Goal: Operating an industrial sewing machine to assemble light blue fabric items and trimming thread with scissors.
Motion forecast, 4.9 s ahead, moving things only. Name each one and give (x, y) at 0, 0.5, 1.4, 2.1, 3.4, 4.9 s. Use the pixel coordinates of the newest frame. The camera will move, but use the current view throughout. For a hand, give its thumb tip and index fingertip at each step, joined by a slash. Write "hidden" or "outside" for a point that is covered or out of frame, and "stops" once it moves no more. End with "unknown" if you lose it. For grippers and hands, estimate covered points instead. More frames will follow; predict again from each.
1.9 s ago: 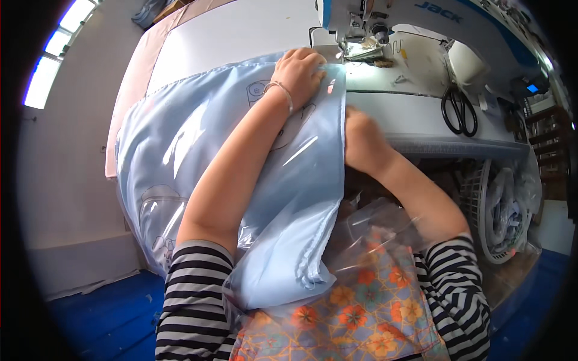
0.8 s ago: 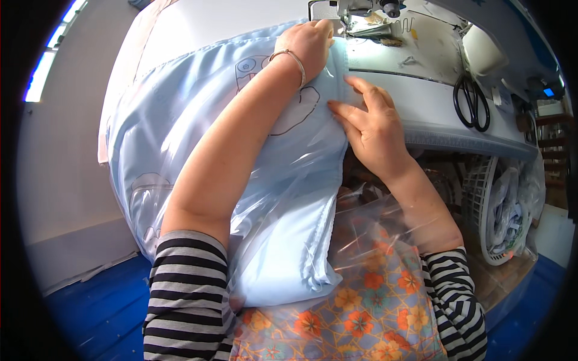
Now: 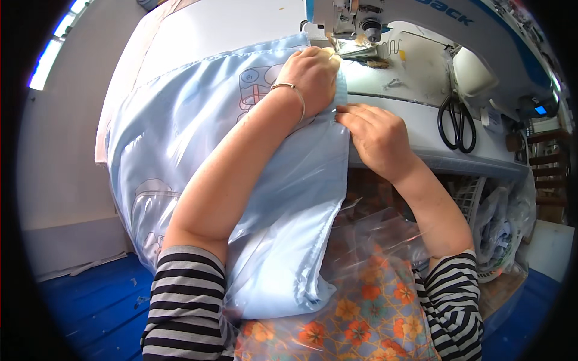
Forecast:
light blue smock with clear plastic layer: (248, 167) (251, 170) (244, 145) (240, 114) (231, 109) (233, 114)
left hand: (331, 73)/(334, 67) (326, 81)/(332, 67) (334, 95)/(336, 81) (335, 107)/(338, 84) (308, 129)/(325, 89) (306, 105)/(316, 98)
right hand: (355, 126)/(342, 116) (354, 154)/(354, 138) (351, 150)/(342, 137) (354, 146)/(346, 124) (433, 181)/(433, 177) (507, 199)/(504, 198)

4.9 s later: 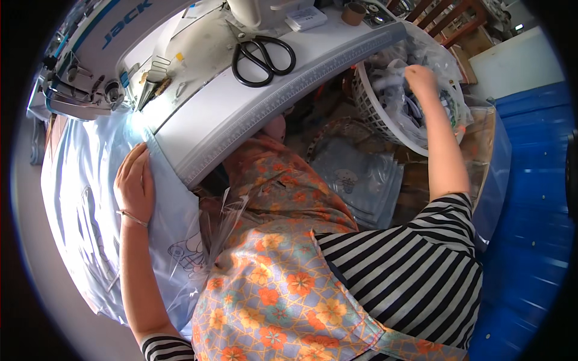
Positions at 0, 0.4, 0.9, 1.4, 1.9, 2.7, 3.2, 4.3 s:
light blue smock with clear plastic layer: (113, 208) (110, 214) (122, 225) (119, 230) (117, 233) (120, 225) (119, 225) (118, 217)
pale blue-grey fabric strap: (400, 70) (413, 44) (131, 139) (130, 143) (131, 145) hidden hidden (91, 141)
left hand: (142, 162)/(145, 150) (141, 160)/(145, 149) (120, 128)/(129, 122) (128, 154)/(137, 148) (133, 157)/(140, 151) (140, 129)/(142, 117) (141, 132)/(142, 115) (147, 142)/(143, 125)
right hand: (406, 71)/(405, 73) (421, 49)/(420, 43) (141, 149)/(139, 142) (164, 163)/(144, 149) (168, 141)/(152, 143) (153, 168)/(144, 156) (160, 152)/(145, 127) (175, 141)/(158, 145)

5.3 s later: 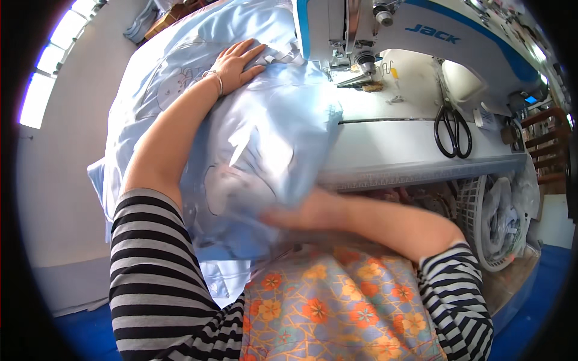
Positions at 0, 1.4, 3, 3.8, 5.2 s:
light blue smock with clear plastic layer: (230, 131) (215, 155) (230, 130) (230, 138) (224, 133)
left hand: (262, 66)/(266, 42) (271, 249)/(277, 235) (326, 138)/(335, 111) (306, 153)/(326, 120) (324, 127)/(334, 111)
right hand: (274, 216)/(259, 194) (279, 221)/(256, 208) (346, 162)/(334, 150) (321, 199)/(309, 189) (342, 152)/(334, 135)

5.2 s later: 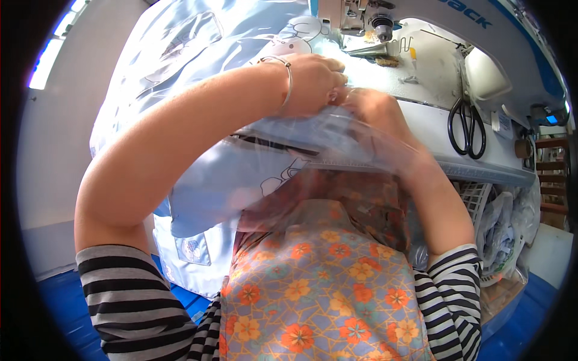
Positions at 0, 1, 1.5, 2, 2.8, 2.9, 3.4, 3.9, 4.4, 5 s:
light blue smock with clear plastic layer: (217, 90) (222, 91) (227, 90) (229, 85) (228, 86) (227, 85) (217, 88) (203, 139) (190, 138) (203, 196)
left hand: (327, 96)/(340, 82) (330, 96)/(343, 73) (325, 93)/(345, 66) (331, 83)/(347, 63) (332, 86)/(345, 69) (330, 84)/(338, 70) (322, 83)/(336, 68) (269, 230)/(250, 200) (185, 184)/(180, 166) (119, 90)/(131, 62)
right hand: (343, 125)/(336, 105) (337, 137)/(323, 127) (349, 139)/(332, 124) (346, 123)/(333, 107) (352, 110)/(338, 98) (354, 106)/(340, 95) (350, 106)/(332, 92) (331, 104)/(339, 75) (307, 92)/(300, 76) (302, 223)/(274, 208)

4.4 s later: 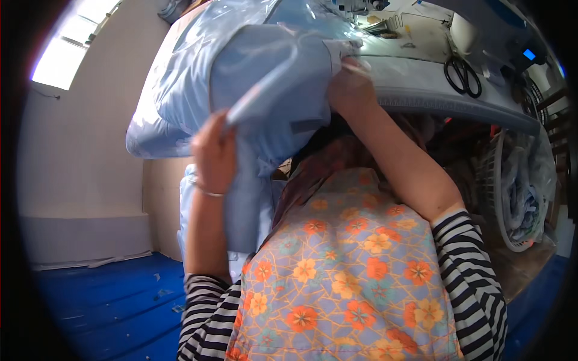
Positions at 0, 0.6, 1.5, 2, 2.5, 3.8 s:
light blue smock with clear plastic layer: (239, 90) (261, 98) (285, 118) (285, 121) (292, 110) (290, 112)
black-handled scissors: (461, 70) (461, 70) (461, 70) (461, 70) (461, 70) (408, 70)
left hand: (231, 127)/(229, 111) (202, 27)/(211, 14) (239, 76)/(249, 73) (347, 54)/(349, 41) (359, 61)/(358, 46) (350, 39)/(346, 41)
right hand: (332, 60)/(325, 51) (344, 105)/(319, 109) (396, 161)/(383, 168) (351, 126)/(343, 126) (382, 126)/(376, 129) (394, 56)/(396, 74)

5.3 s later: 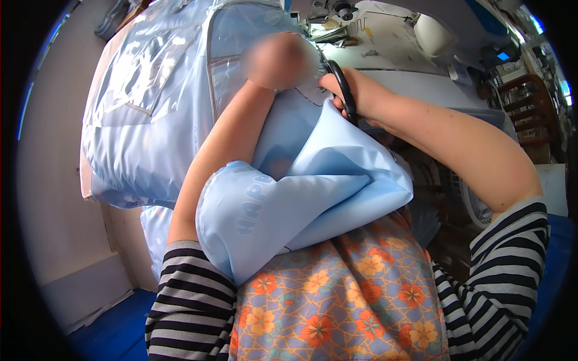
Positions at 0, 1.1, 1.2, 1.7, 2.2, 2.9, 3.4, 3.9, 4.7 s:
light blue smock with clear plastic layer: (248, 144) (248, 135) (251, 131) (259, 131) (262, 132) (263, 134) (260, 131) (273, 157) (273, 157)
black-handled scissors: (338, 86) (379, 89) (407, 84) (425, 75) stops
pale blue-grey fabric strap: hidden hidden hidden hidden (486, 168) (504, 140) (492, 148) (517, 126) (433, 77)
left hand: (304, 48)/(299, 49) (302, 54)/(298, 53) (305, 57)/(303, 54) (280, 53)/(283, 54) (274, 70)/(282, 57) (269, 69)/(280, 57) (269, 70)/(281, 58) (506, 126)/(517, 97) (423, 75)/(412, 102)
right hand: (317, 79)/(328, 94) (358, 87)/(363, 85) (408, 86)/(412, 71) (366, 105)/(362, 96) (486, 167)/(488, 166) (509, 159)/(508, 162) (501, 160)/(500, 161) (518, 114)/(518, 109) (494, 154)/(494, 157)

